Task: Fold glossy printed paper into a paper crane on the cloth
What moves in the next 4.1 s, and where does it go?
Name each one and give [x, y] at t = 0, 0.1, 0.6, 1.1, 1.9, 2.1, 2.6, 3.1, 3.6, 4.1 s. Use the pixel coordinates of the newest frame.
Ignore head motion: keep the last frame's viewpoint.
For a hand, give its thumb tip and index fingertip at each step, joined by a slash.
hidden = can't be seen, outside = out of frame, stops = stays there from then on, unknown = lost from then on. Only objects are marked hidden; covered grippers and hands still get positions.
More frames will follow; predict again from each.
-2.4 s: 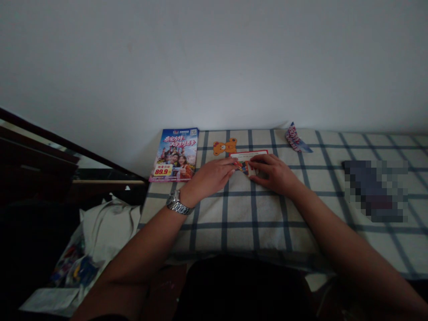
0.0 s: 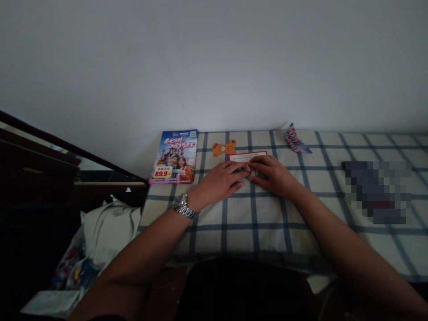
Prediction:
partly folded glossy printed paper: [247, 164] [247, 164] [248, 164] [248, 164] [248, 164] [248, 164] [246, 163] [239, 161] [238, 163] [239, 164]
right hand: [252, 178]/[246, 167] [253, 177]/[245, 168] [254, 176]/[254, 175] [257, 174]/[255, 173] [269, 159]/[269, 162] [269, 158]/[269, 161] [267, 160]/[266, 161] [257, 169]/[253, 166] [255, 173]/[248, 168] [257, 169]/[250, 166]

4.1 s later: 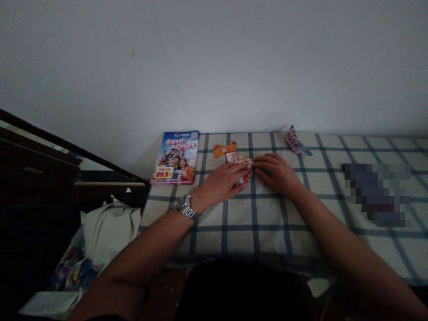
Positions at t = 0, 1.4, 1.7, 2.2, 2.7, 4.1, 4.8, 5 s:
right hand: [257, 171]/[250, 167] [261, 166]/[261, 166] [259, 169]/[261, 166] [258, 170]/[258, 163] [255, 175]/[258, 163] [253, 179]/[257, 164] [258, 173]/[255, 165] [257, 173]/[254, 163]

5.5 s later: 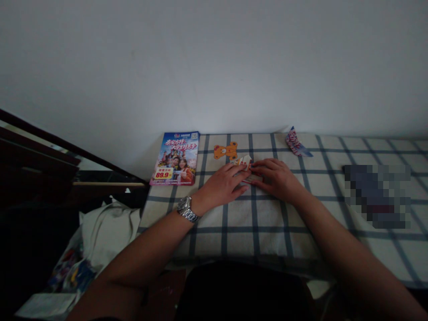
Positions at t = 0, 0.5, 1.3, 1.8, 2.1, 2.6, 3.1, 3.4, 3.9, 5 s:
left hand: [247, 188]/[251, 174] [242, 185]/[250, 173] [243, 181]/[248, 177] [243, 179]/[247, 174] [241, 175]/[245, 170] [241, 175]/[245, 173] [242, 176]/[245, 171] [243, 180]/[246, 175] [246, 184]/[249, 176] [244, 181]/[245, 176]

